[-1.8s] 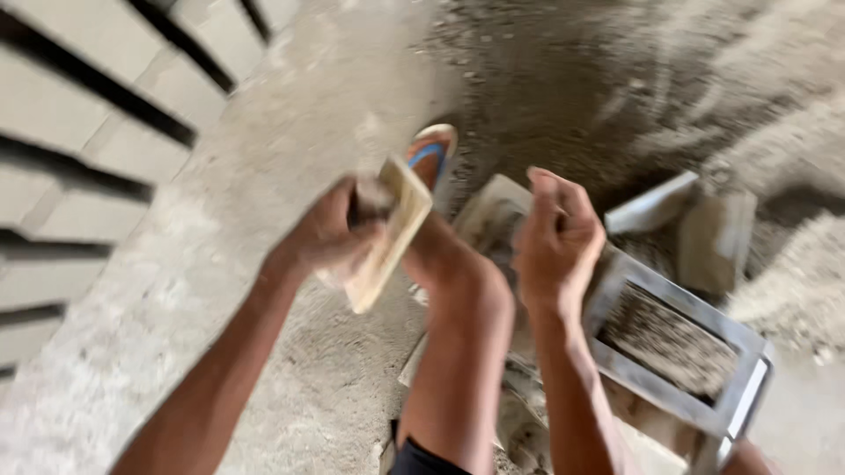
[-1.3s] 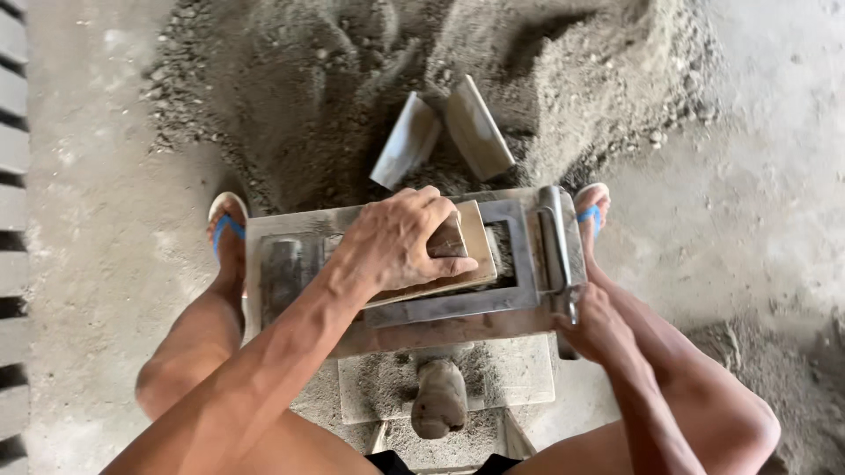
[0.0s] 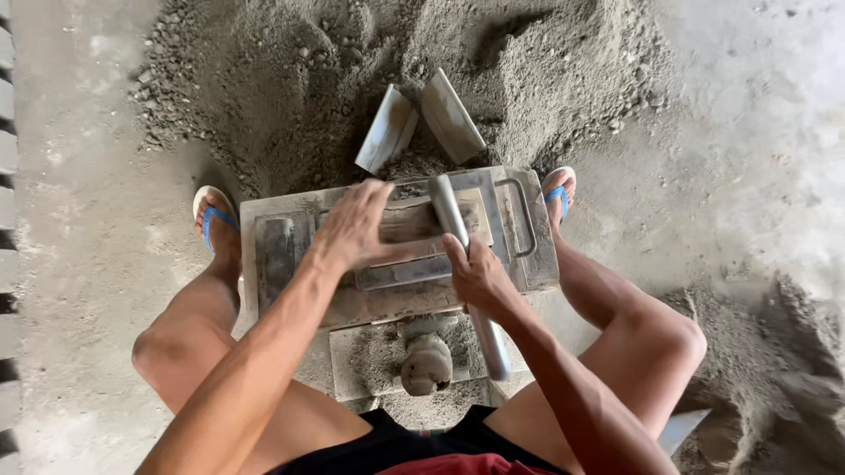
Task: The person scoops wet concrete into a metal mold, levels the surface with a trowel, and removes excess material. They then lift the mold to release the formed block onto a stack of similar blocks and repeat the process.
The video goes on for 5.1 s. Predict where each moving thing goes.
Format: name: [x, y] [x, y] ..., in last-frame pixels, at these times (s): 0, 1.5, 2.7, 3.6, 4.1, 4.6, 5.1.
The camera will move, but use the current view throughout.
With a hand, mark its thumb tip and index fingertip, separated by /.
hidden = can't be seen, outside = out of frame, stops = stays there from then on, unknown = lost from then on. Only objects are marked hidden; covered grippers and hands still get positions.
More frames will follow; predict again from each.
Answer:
wooden tamper with handle: [422, 227] [418, 237] [387, 200] [261, 395] stops
steel pipe: [469, 274] [470, 236] [516, 239] stops
flat metal trowel plate: [680, 430] [680, 430] [680, 430] [680, 430] [680, 430] [680, 430] [705, 434]
left hand: [421, 266]/[393, 201] [395, 281]/[380, 213] [388, 234]/[365, 197] [151, 364]/[131, 355] [449, 234]/[451, 192] [472, 218]/[444, 185] outside/[824, 397]
right hand: [447, 245]/[454, 273] [462, 233]/[466, 252] [412, 217]/[392, 172] [54, 376]/[12, 376] [459, 202]/[469, 171] [539, 173]/[550, 146] [694, 431]/[707, 445]

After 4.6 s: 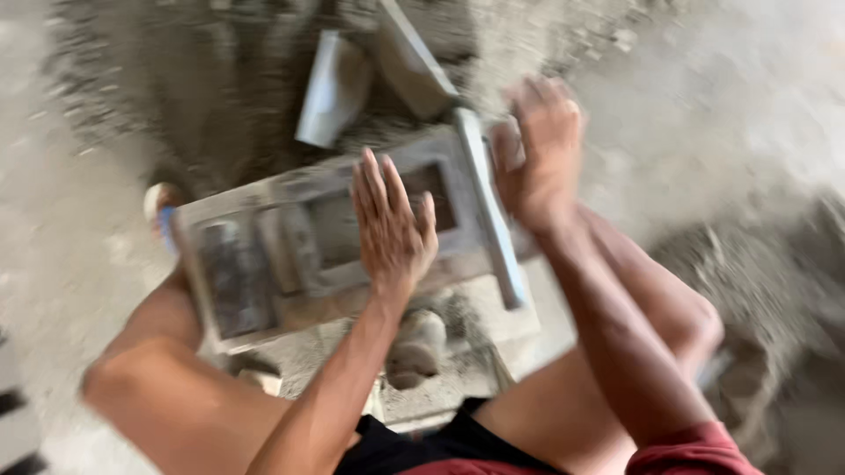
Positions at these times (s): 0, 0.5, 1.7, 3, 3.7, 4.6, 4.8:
flat metal trowel plate: [713, 369] [726, 382] outside [304, 280] [410, 197] [427, 203] [363, 218]
left hand: [430, 202]/[388, 167] outside outside [198, 246]/[198, 200] [301, 226]/[299, 188] [306, 227]/[299, 190] [311, 231]/[297, 196]
right hand: [507, 134]/[515, 97] [712, 378]/[726, 390] outside [315, 284]/[343, 227] [421, 192]/[456, 109] [444, 221]/[468, 219] [383, 238]/[397, 230]

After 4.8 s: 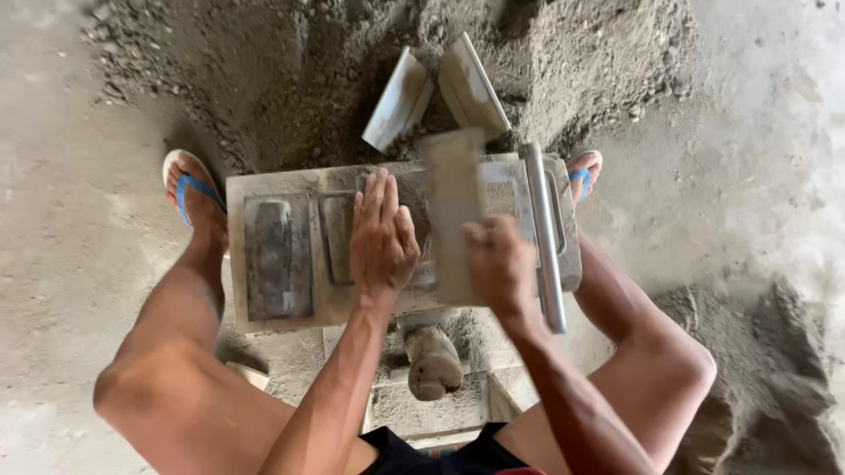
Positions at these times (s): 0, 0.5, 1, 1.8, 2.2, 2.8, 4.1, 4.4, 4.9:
steel pipe: [544, 237] [544, 237] [544, 237] [544, 237] [544, 237] [544, 237] [561, 254] [586, 262] [515, 267]
flat metal trowel plate: [458, 215] [393, 243] outside [843, 450] hidden hidden hidden hidden hidden
dark metal press lid: [279, 257] [279, 257] [279, 257] [279, 257] [279, 257] [285, 256] [463, 222] [456, 222] [450, 233]
left hand: [404, 218]/[394, 185] [365, 214]/[394, 177] [805, 239]/[792, 226] [795, 321]/[794, 308] [508, 214]/[509, 204] [318, 236]/[280, 251] [515, 244]/[506, 196] [522, 249]/[509, 190] [462, 278]/[435, 203]
right hand: [463, 238]/[476, 234] [414, 268]/[419, 250] [828, 342]/[844, 330] [791, 376]/[778, 377] [541, 229]/[539, 215] [585, 240]/[587, 219] [608, 257]/[596, 247] [605, 255]/[612, 223] [504, 227]/[501, 275]

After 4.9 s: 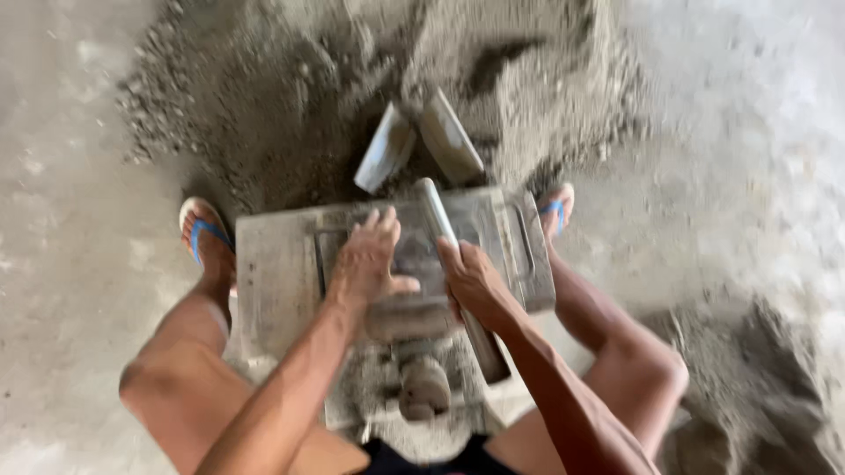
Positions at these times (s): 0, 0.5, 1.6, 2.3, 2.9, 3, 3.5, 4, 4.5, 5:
steel pipe: [463, 280] [464, 259] [463, 291] [563, 262] [534, 256] stops
rectangular metal mold with handles: [422, 261] [422, 261] [422, 261] [426, 264] [430, 252] [431, 255] [433, 219] [449, 402] [441, 369] [430, 368]
dark metal press lid: [420, 257] [426, 250] [431, 248] [431, 252] [433, 250] [434, 253] [434, 212] [450, 406] stops
left hand: [423, 292]/[398, 229] [423, 292]/[401, 231] [419, 295]/[403, 232] [337, 226]/[333, 233] [335, 229]/[334, 239] [338, 231]/[338, 244] [344, 180]/[335, 195] [357, 345]/[356, 363] [370, 369]/[361, 364] [407, 373]/[407, 386]
right hand: [440, 242]/[443, 283] [443, 245]/[451, 267] [438, 268]/[448, 299] [553, 229]/[548, 264] [522, 213]/[520, 204] [517, 214]/[515, 212] [516, 169]/[511, 172] [559, 369]/[548, 377] [518, 346]/[505, 354] [546, 387]/[531, 359]

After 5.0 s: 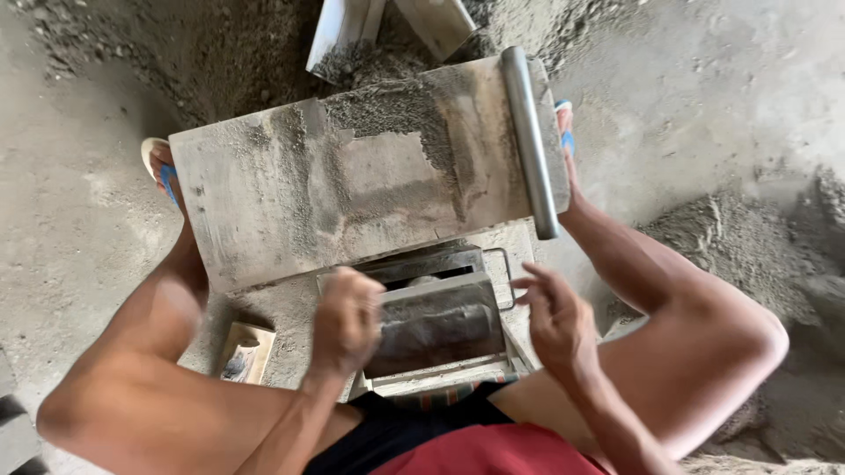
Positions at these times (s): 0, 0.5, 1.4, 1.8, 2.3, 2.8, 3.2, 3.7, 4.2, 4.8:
dark metal press lid: [430, 331] [439, 329] [229, 197] [219, 197] stops
formed concrete block: [430, 298] [430, 298] [430, 298] [430, 298] [435, 318] [191, 123] hidden hidden hidden outside
left hand: [373, 296]/[379, 309] [474, 370]/[451, 322] [226, 168]/[183, 176] [250, 231]/[249, 236] [335, 288]/[364, 300] outside/[72, 124] unknown
right hand: [538, 298]/[521, 267] [510, 360]/[520, 317] [254, 124]/[221, 89] [462, 198]/[442, 186] [504, 280]/[480, 288] [298, 28]/[278, 58] unknown

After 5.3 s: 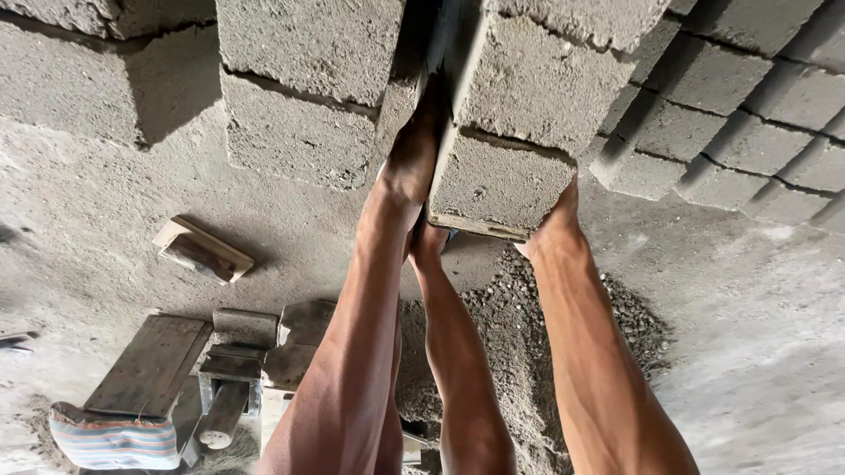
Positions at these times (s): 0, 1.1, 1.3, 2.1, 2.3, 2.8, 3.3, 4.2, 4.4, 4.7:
formed concrete block: [502, 182] [491, 138] [491, 138] hidden hidden hidden hidden hidden hidden hidden
black rectangular base plate: [478, 230] outside outside outside outside outside outside outside outside outside
left hand: [438, 92]/[445, 82] outside outside outside outside outside outside/[301, 471] outside/[319, 466] outside outside/[249, 473]
right hand: [553, 157]/[529, 161] outside unknown

